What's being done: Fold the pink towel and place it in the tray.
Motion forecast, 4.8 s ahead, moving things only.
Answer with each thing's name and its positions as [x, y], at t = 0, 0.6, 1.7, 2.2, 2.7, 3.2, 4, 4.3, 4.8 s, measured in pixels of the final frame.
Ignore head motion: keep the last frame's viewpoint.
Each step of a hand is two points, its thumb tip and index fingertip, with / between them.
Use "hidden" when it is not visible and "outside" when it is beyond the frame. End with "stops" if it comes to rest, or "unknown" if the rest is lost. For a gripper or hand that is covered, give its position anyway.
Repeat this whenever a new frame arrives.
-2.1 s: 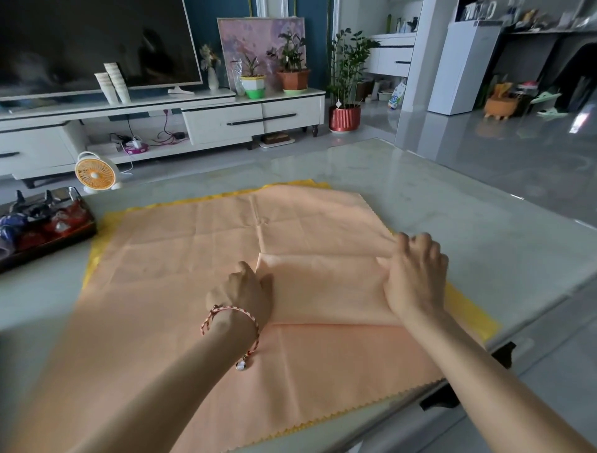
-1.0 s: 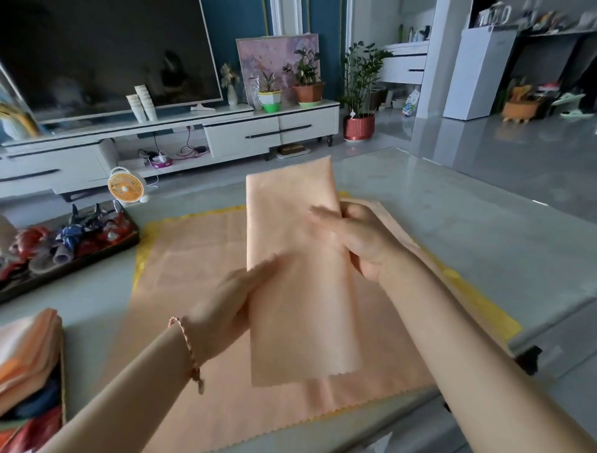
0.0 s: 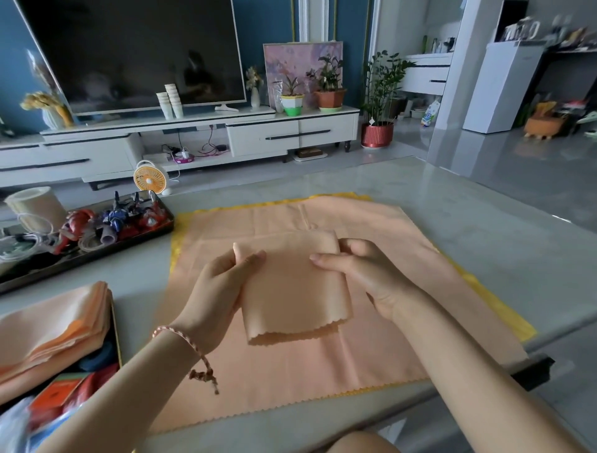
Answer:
pink towel: [293, 285] [197, 328] outside stops
pink towel: [359, 229] [359, 229] [359, 229] [359, 229] [359, 229] [359, 229] [316, 292] [319, 288] [303, 353]
gold-rimmed tray with packets: [61, 392] [61, 392] [61, 392] [4, 452] outside stops
left hand: [264, 253]/[275, 255] [137, 340]/[122, 322] outside outside outside [234, 416]/[236, 376] [241, 364]/[255, 339] [220, 345]/[234, 346] [160, 378]/[156, 382]
right hand: [310, 258]/[310, 258] [196, 310]/[206, 311] [118, 338]/[124, 328] [84, 368]/[85, 383] [33, 378]/[30, 370] [266, 411]/[263, 368] [283, 369]/[282, 373] [350, 351]/[325, 335] [370, 374]/[389, 372]

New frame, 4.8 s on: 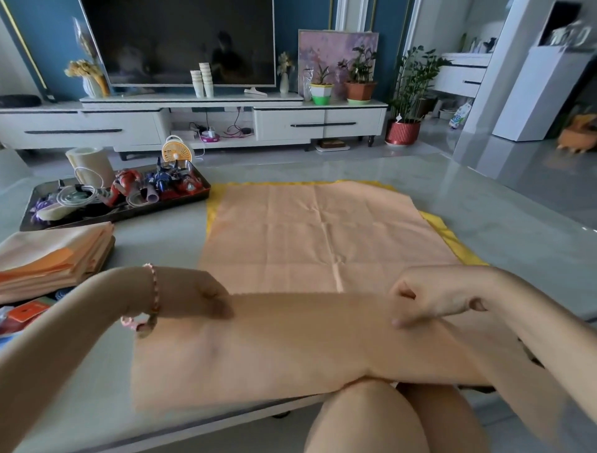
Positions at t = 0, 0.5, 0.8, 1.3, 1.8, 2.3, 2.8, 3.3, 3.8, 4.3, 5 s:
pink towel: [331, 304] [331, 276] [326, 277] [326, 277] [334, 276] [319, 264] [330, 263] [321, 265] [315, 274] [314, 281] [355, 274]
left hand: [205, 312]/[199, 316] [255, 223]/[250, 223] [259, 221]/[254, 217] [254, 219]/[250, 215] [313, 246]/[304, 222] [234, 291]/[220, 260] [215, 293]/[200, 268] [220, 265]/[238, 282] [209, 297]/[219, 282] [208, 245]/[218, 237] [412, 300]/[404, 263]
right hand: [388, 326]/[407, 324] [402, 227]/[406, 233] [395, 223]/[392, 229] [378, 227]/[384, 227] [341, 236]/[335, 221] [328, 274]/[332, 257] [238, 302]/[232, 299] [222, 284]/[220, 277] [311, 295]/[317, 264] [397, 270]/[394, 253] [415, 262]/[418, 258]

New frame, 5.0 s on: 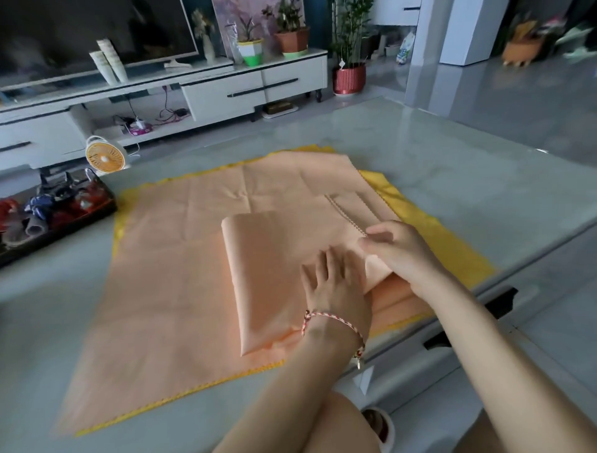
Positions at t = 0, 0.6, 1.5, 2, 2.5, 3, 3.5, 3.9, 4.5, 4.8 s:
pink towel: [298, 262] [317, 264] [319, 256] [309, 268] [309, 250] [309, 250] [283, 241] [201, 275] [126, 321] [72, 288]
left hand: [358, 282]/[344, 241] [259, 347]/[279, 315] [256, 349]/[278, 306] unknown
right hand: [354, 238]/[359, 231] [404, 251]/[385, 234] [303, 297]/[302, 271] [389, 282]/[352, 281] [356, 216]/[360, 205] [365, 221]/[371, 198] [335, 230]/[337, 191] [230, 246]/[234, 235] [156, 256]/[156, 253] [143, 250]/[148, 246]

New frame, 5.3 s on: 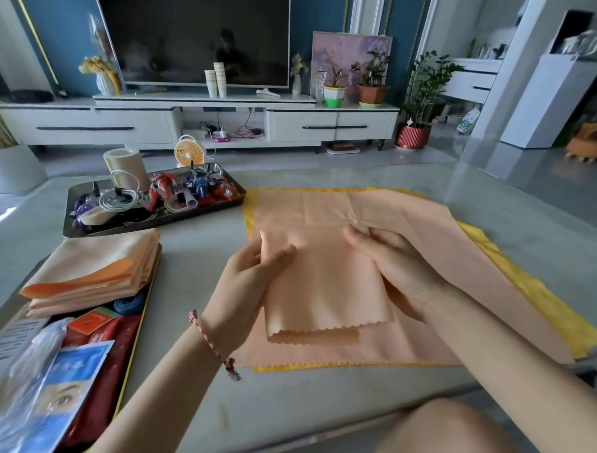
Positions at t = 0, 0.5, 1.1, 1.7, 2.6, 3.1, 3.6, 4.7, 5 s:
pink towel: [324, 280] [240, 272] [114, 252] [107, 249] stops
pink towel: [392, 219] [392, 219] [392, 219] [392, 219] [407, 263] [411, 276] [392, 302] [361, 281] [366, 277]
left hand: [294, 250]/[303, 244] [207, 268]/[196, 230] [101, 236]/[100, 223] [361, 344]/[359, 299] [337, 305]/[344, 301] [299, 298]/[291, 296] [295, 261]/[290, 261] [292, 224]/[291, 227] [314, 229]/[300, 204]
right hand: [341, 232]/[329, 240] [263, 257]/[275, 242] [306, 280]/[300, 268] [400, 336]/[397, 323] [412, 320]/[400, 312] [480, 339]/[499, 340] [477, 274]/[498, 274] [434, 230]/[435, 232] [433, 241]/[430, 232]

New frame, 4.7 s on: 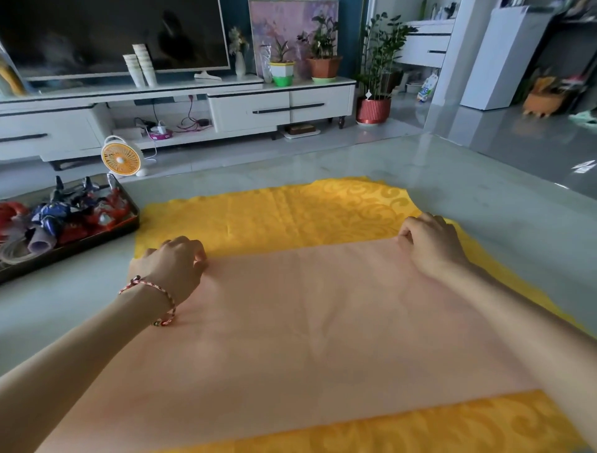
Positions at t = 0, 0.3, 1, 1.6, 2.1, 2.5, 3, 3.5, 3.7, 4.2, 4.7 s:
pink towel: [303, 332] [301, 325] [302, 302] [310, 313] [301, 313] [303, 315] [340, 311] [376, 304] [386, 305] [392, 308] [389, 313]
left hand: [203, 253]/[204, 257] [229, 262]/[205, 226] [317, 358]/[308, 306] [134, 402]/[54, 405] [109, 383]/[90, 402] [166, 368]/[167, 351] [267, 325]/[281, 255] [412, 374]/[449, 330] [357, 413]/[394, 345] [340, 443]/[355, 402] outside/[336, 398]
right hand: [400, 233]/[403, 235] [399, 254]/[394, 240] [313, 350]/[313, 308] [333, 357]/[333, 307] [326, 362]/[327, 310] [374, 332]/[356, 305] [464, 321]/[440, 312] [476, 317]/[487, 342] [502, 319]/[521, 331] [514, 320]/[543, 330] [518, 336]/[509, 286]

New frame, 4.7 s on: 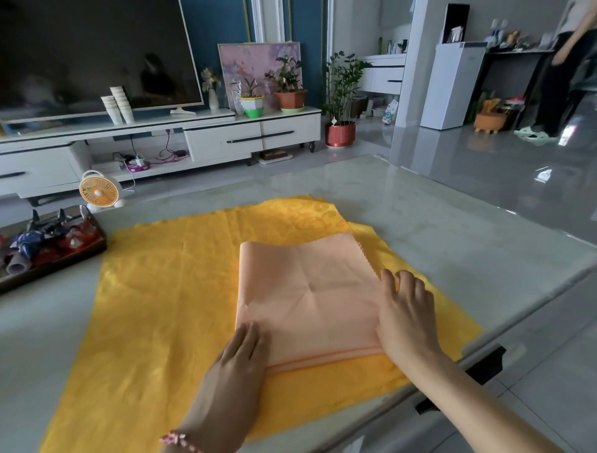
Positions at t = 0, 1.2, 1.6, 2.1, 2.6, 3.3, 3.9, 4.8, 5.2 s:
pink towel: [312, 299] [310, 334] [304, 311] [289, 305] [279, 288] [304, 300] [189, 362] outside outside
left hand: [228, 410]/[255, 360] [231, 366]/[253, 352] [241, 306]/[226, 331] [244, 294]/[230, 295] [223, 246]/[212, 229] [263, 273]/[279, 268] [167, 316]/[193, 305] outside outside
right hand: [392, 301]/[388, 266] [324, 356]/[351, 360] [353, 277]/[348, 275] [299, 279]/[292, 253] [268, 254]/[278, 258] [308, 255]/[304, 258] [237, 290]/[243, 305] [8, 378]/[8, 348] [172, 335]/[160, 334]

